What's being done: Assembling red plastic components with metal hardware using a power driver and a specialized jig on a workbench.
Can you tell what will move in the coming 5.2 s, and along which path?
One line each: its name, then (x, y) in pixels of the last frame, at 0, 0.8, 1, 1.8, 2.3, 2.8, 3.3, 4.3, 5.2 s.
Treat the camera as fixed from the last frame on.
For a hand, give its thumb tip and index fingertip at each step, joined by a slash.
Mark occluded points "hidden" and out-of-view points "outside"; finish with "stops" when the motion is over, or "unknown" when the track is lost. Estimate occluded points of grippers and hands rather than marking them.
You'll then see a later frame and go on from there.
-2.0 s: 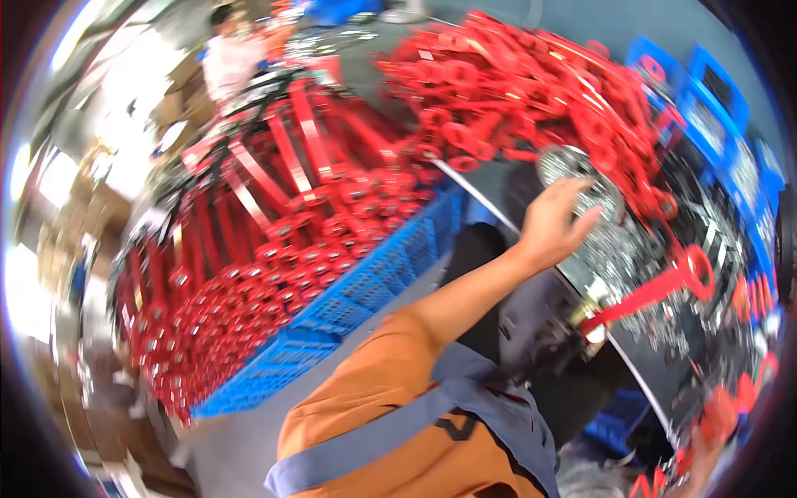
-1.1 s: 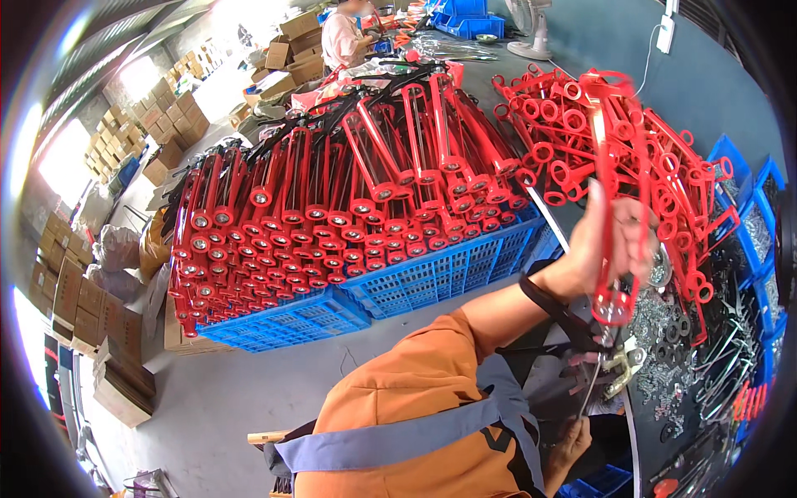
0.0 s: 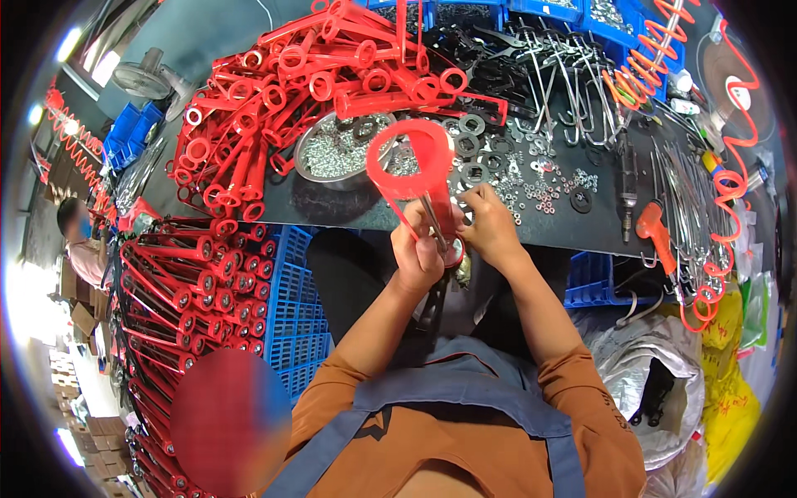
red caulking gun with black handle: (421, 199) (430, 194) (430, 184) (416, 193) (442, 174) (450, 182) (441, 181) (194, 253) hidden
black pneumatic driver: (628, 187) (628, 187) (628, 187) (616, 165) (635, 172) outside outside hidden (629, 180)
left hand: (428, 238)/(447, 206) (453, 213)/(448, 200) (450, 212)/(451, 205) (435, 216)/(437, 197) (445, 206)/(454, 199) (458, 208)/(461, 199) (456, 207)/(458, 193) (239, 273)/(244, 249) (147, 322)/(140, 309)
right hand: (457, 225)/(463, 202) (449, 208)/(429, 185) (491, 179)/(482, 150) (586, 158)/(596, 148) (612, 157)/(621, 138) (367, 19)/outside outside (419, 311)/(407, 289) (442, 294)/(435, 290)

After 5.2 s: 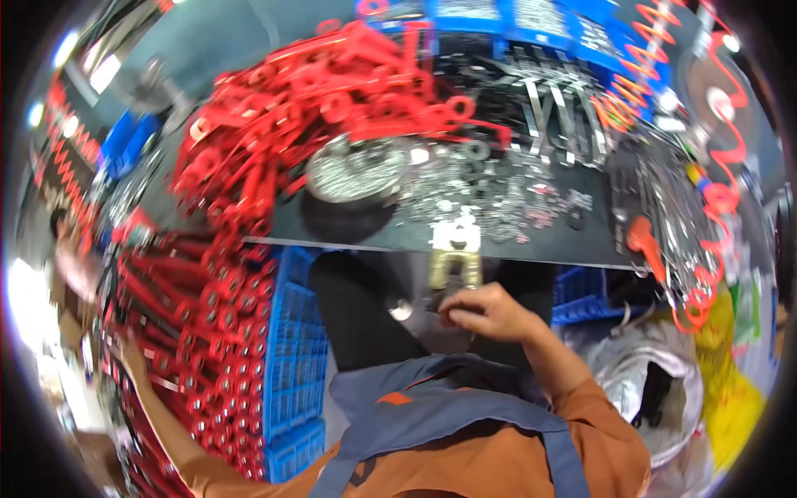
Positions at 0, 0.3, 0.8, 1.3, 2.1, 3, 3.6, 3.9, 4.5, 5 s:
black handle with hooked metal rod: hidden hidden (577, 103) (566, 99) (441, 336) (449, 297) (473, 306) (474, 315) (457, 308) (452, 313)
black plastic ring: (575, 219) (575, 219) (575, 219) (575, 219) (575, 219) (575, 219) (582, 224) (514, 252) (457, 270) (456, 276)
left hand: (131, 339)/(123, 324) (117, 318)/(99, 322) (127, 330)/(108, 328) (273, 293)/(242, 235) (435, 307)/(459, 281) (453, 312)/(457, 308) (441, 307)/(459, 258) (468, 321)/(472, 281) (441, 309)/(441, 284) (438, 302)/(447, 293)
right hand: (457, 311)/(449, 308) (558, 149)/(562, 144) (566, 123)/(572, 127) (560, 187)/(561, 188) (466, 335)/(471, 310) (448, 305)/(444, 298) (572, 228)/(576, 222) (531, 264)/(531, 256) (481, 288)/(476, 274) (474, 297)/(472, 283)

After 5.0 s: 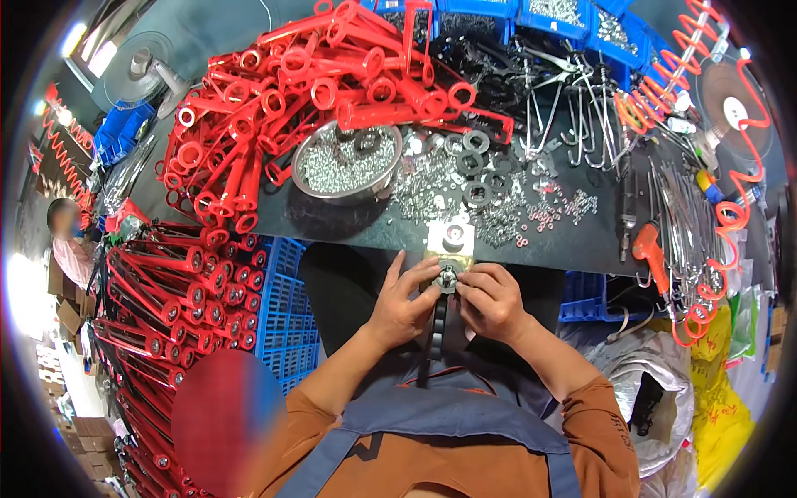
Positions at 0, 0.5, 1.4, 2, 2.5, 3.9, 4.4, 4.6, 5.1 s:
grey metal disc with holes: hidden hidden hidden (563, 228) (560, 231) (513, 293) (456, 278) stops
red caulking gun frame: hidden hidden hidden hidden hidden (461, 220) (448, 222) (445, 224) (445, 232)
left hand: (431, 301)/(439, 293) (436, 306)/(457, 291) (441, 304)/(460, 293) (224, 185)/(217, 167) (225, 166)/(210, 146) (448, 295)/(455, 242) (451, 302)/(438, 245) (453, 305)/(443, 259) (451, 308)/(444, 280)
right hand: (467, 299)/(465, 285) (518, 157)/(516, 150) (424, 137)/(426, 137) (571, 221)/(570, 224) (567, 222)/(568, 224) (521, 291)/(519, 294) (466, 261)/(469, 274) (456, 269)/(466, 271) (460, 272)/(471, 273)

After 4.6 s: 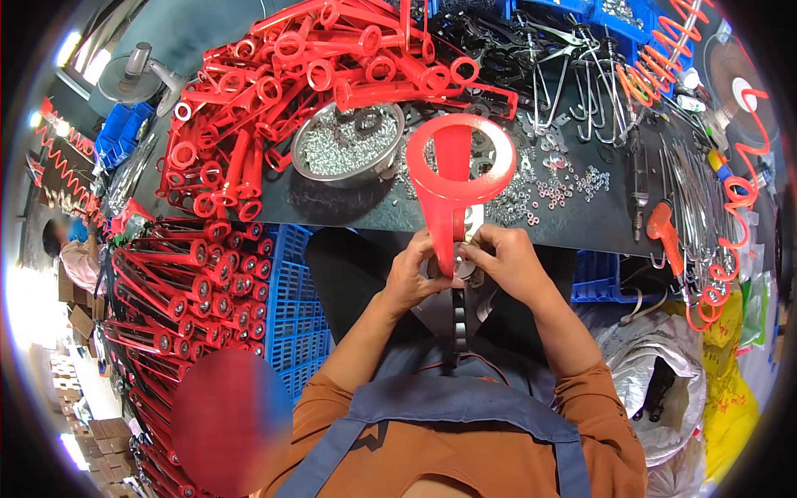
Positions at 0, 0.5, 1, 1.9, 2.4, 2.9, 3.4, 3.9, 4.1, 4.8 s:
orange pneumatic screwdriver: (661, 227) (661, 227) (661, 227) (661, 227) (661, 227) (657, 215) (672, 293) (567, 329) (569, 326) (597, 324)
red caulking gun frame: (448, 202) (449, 211) (440, 216) (447, 194) (439, 192) stops
left hand: (462, 287)/(450, 240) (460, 290)/(452, 261) (453, 291)/(446, 266) (372, 195)/(369, 184) (346, 126)/(347, 122) (309, 114)/(314, 107) (398, 271)/(407, 267) (408, 300)/(426, 302) (416, 299)/(429, 296) (432, 300)/(436, 298)
right hand: (464, 250)/(474, 251) (469, 252)/(480, 254) (465, 265)/(476, 254) (469, 261)/(481, 249) (574, 224)/(579, 214) (663, 234)/(668, 216) (651, 323)/(638, 277) (541, 376)/(526, 335) (543, 369)/(528, 334) (561, 362)/(555, 320)

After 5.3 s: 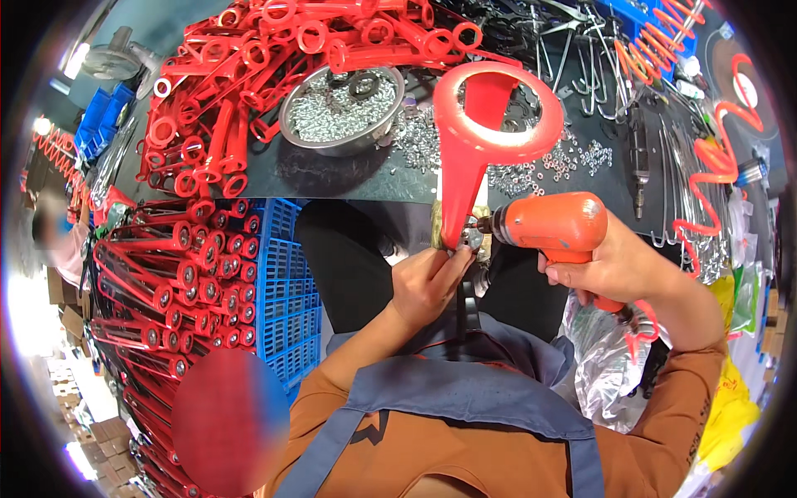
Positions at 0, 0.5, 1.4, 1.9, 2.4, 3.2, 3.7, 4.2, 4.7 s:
orange pneumatic screwdriver: (557, 227) (500, 180) (498, 212) (597, 285) (576, 337) (577, 337) (577, 343) (585, 339) (578, 333)
red caulking gun frame: (471, 162) (480, 198) (452, 159) (480, 164) (471, 176) stops
left hand: (465, 261)/(466, 247) (464, 263)/(468, 252) (468, 251)/(460, 250) (469, 249)/(465, 244) (402, 260)/(404, 252) (421, 275)/(431, 271) (426, 285)/(430, 278) (430, 292)/(439, 289) (433, 293)/(441, 290)
right hand: (554, 272)/(540, 244) (545, 223)/(545, 226) (522, 236)/(498, 218) (582, 302)/(569, 246) (562, 357)/(551, 321) (563, 356)/(547, 321) (561, 358)/(546, 323) (559, 362)/(546, 306) (555, 360)/(540, 317)

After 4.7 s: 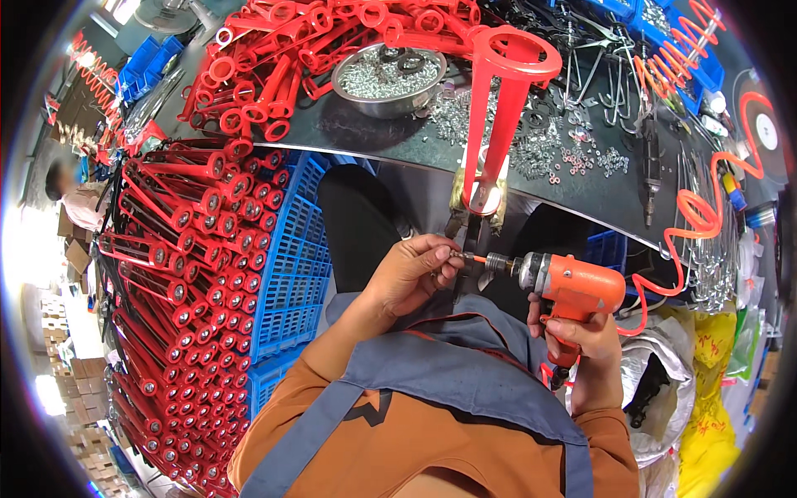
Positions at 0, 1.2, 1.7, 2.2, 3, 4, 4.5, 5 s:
orange pneumatic screwdriver: (580, 285) (575, 206) (600, 259) (616, 282) (599, 275) (565, 205) (521, 170) (681, 208)
red caulking gun frame: (497, 118) (522, 119) (501, 115) (501, 115) (501, 115) (544, 147) (513, 127) (475, 121)
left hand: (445, 247)/(453, 247) (474, 226)/(462, 189) (447, 231)/(464, 226) (466, 236)/(464, 232) (449, 224)/(463, 246) (492, 224)/(480, 186) (497, 220)/(479, 185) (402, 68)/(388, 38)
right hand: (555, 327)/(544, 285) (562, 256)/(553, 211) (568, 309)/(561, 247) (583, 326)/(576, 272) (566, 319)/(561, 269) (562, 243)/(547, 209) (553, 218)/(542, 203) (684, 235)/(685, 221)

